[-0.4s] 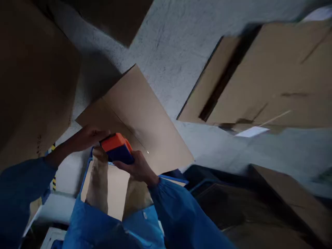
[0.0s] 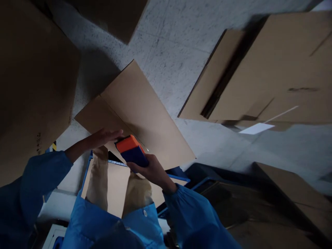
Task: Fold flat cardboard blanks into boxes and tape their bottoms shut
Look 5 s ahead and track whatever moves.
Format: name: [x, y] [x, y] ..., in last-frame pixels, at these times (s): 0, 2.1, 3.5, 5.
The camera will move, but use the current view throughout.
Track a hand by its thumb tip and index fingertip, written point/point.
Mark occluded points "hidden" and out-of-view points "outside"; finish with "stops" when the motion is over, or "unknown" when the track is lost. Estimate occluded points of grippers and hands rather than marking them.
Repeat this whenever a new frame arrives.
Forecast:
orange and blue tape dispenser: hidden [155, 155] [192, 187] [172, 167]
brown cardboard box with taped seam: [135, 119] [137, 119] [174, 124] hidden
left hand: [126, 131]/[126, 141] [103, 80]/[97, 87] [182, 121]/[170, 98] unknown

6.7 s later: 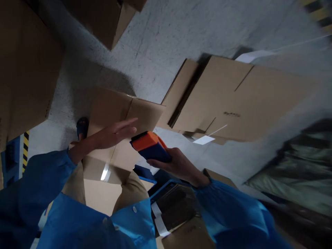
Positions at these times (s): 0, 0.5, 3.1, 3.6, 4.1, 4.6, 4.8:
orange and blue tape dispenser: [150, 147] [154, 145] [174, 106] [151, 119] [126, 132] stops
left hand: [138, 131]/[141, 120] [148, 131]/[146, 130] unknown
right hand: [147, 161]/[161, 165] [150, 158]/[164, 161] [169, 112]/[177, 111] unknown

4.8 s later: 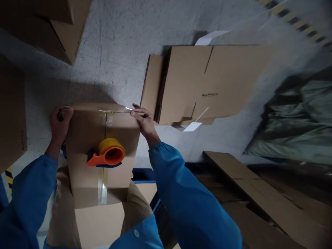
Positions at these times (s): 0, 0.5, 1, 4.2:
orange and blue tape dispenser: [108, 154] [108, 154] [108, 154] [72, 159]
brown cardboard box with taped seam: [102, 154] [103, 156] [102, 159] [92, 149]
left hand: [72, 108]/[70, 110] [68, 105]/[70, 100] [67, 108]/[68, 98] [27, 167]/[43, 151]
right hand: [134, 111]/[133, 113] [137, 108]/[138, 103] [75, 116]/[77, 112] [67, 178]/[72, 170]

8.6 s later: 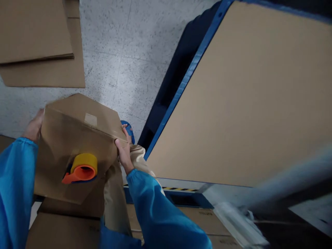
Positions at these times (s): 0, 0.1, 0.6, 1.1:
right hand: [116, 140]/[123, 128] [114, 138]/[120, 125] [115, 139]/[116, 133] [120, 135]/[118, 137]

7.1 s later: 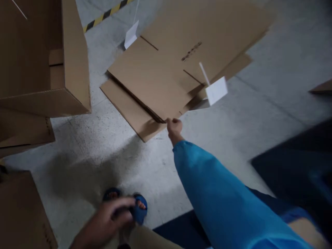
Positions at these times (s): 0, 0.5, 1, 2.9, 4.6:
brown cardboard box blank: hidden hidden [172, 77] outside outside
left hand: [124, 210]/[130, 202] [96, 158]/[98, 157] [81, 176]/[83, 170] unknown

